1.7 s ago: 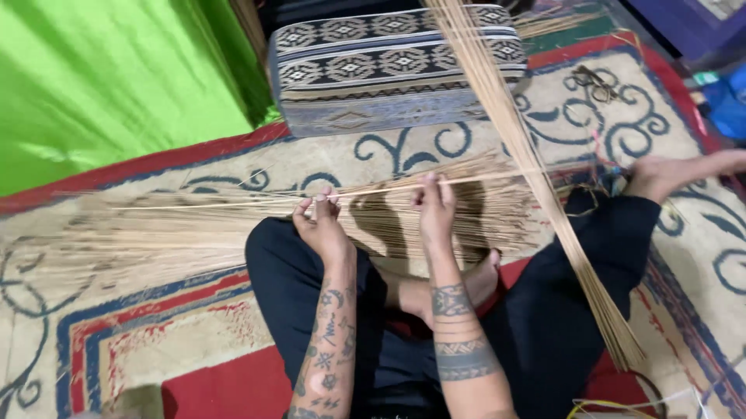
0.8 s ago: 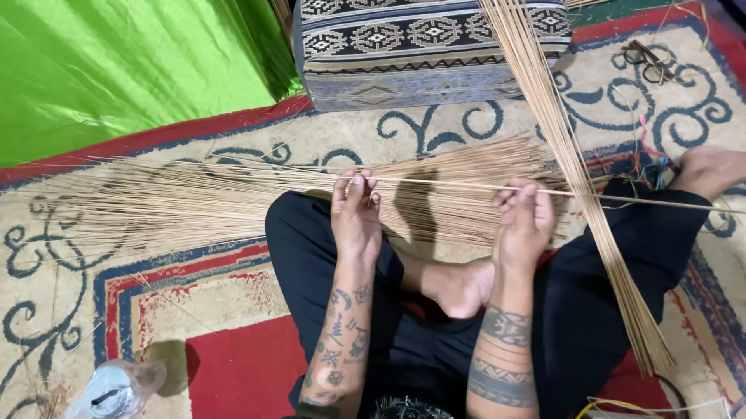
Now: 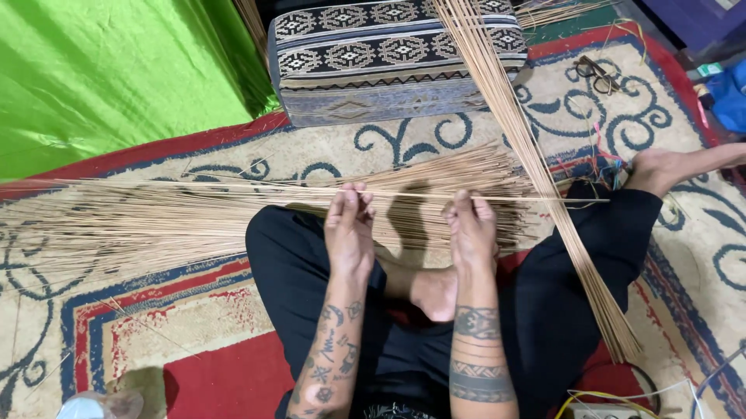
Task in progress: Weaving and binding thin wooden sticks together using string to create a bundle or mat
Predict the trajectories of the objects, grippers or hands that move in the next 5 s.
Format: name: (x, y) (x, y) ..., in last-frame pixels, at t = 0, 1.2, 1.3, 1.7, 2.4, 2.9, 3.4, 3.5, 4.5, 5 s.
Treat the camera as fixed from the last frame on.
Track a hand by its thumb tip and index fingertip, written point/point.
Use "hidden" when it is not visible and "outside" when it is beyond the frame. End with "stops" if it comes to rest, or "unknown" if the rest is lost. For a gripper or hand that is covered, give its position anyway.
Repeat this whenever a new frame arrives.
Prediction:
thin wooden stick: (326, 190) (287, 193) (282, 187) (284, 194) hidden hidden hidden hidden hidden hidden
thin wooden stick: hidden hidden hidden hidden hidden hidden hidden hidden (463, 217) (514, 228)
left hand: (352, 192)/(350, 184) (334, 193)/(330, 191) (324, 192)/(321, 188) (328, 193)/(324, 188) (391, 210)/(386, 201) (385, 215)/(384, 214) (384, 217)/(383, 214) (384, 217)/(382, 214) (440, 222)/(451, 216) (427, 394)/(493, 378)
right hand: (459, 190)/(458, 196) (462, 188)/(451, 190) (467, 194)/(470, 189) (455, 200)/(476, 184) (578, 258)/(579, 252) (567, 248)/(566, 231) (566, 232)/(569, 225) (565, 233)/(568, 226) (485, 206)/(466, 186) (555, 213)/(525, 209)

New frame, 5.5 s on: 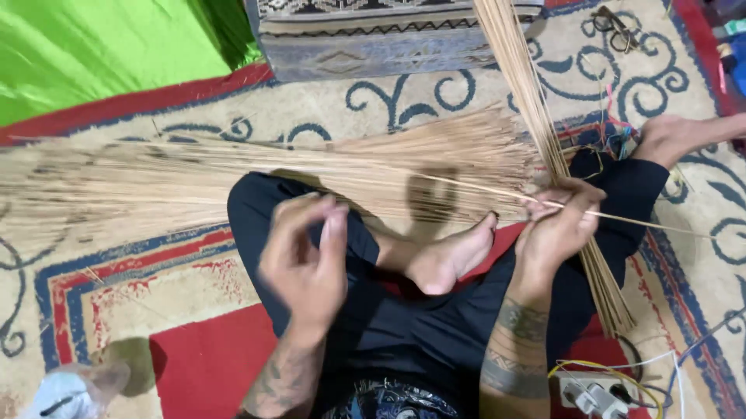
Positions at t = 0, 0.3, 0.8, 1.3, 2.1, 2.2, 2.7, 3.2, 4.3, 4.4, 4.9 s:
thin wooden stick: (513, 196) (453, 199) (497, 141) (486, 242) (466, 228) (464, 228) (466, 226) (442, 186) (431, 171) (426, 169) (415, 171)
left hand: (330, 229)/(330, 230) (302, 157)/(305, 143) (353, 121)/(367, 109) (384, 151)/(396, 141) (286, 152)/(296, 151) (283, 152)/(292, 149) (339, 151)/(348, 139) (347, 154)/(356, 144) (377, 169)/(378, 166) (365, 166)/(365, 160) (395, 175)/(394, 167)
right hand: (597, 191)/(555, 182) (639, 201)/(610, 195) (578, 145)/(550, 149) (441, 202)/(416, 190) (405, 209)/(387, 205) (405, 209)/(389, 206) (409, 198)/(391, 191) (441, 188)/(420, 180) (462, 171)/(456, 160) (473, 169)/(468, 158) (460, 166)/(447, 165)

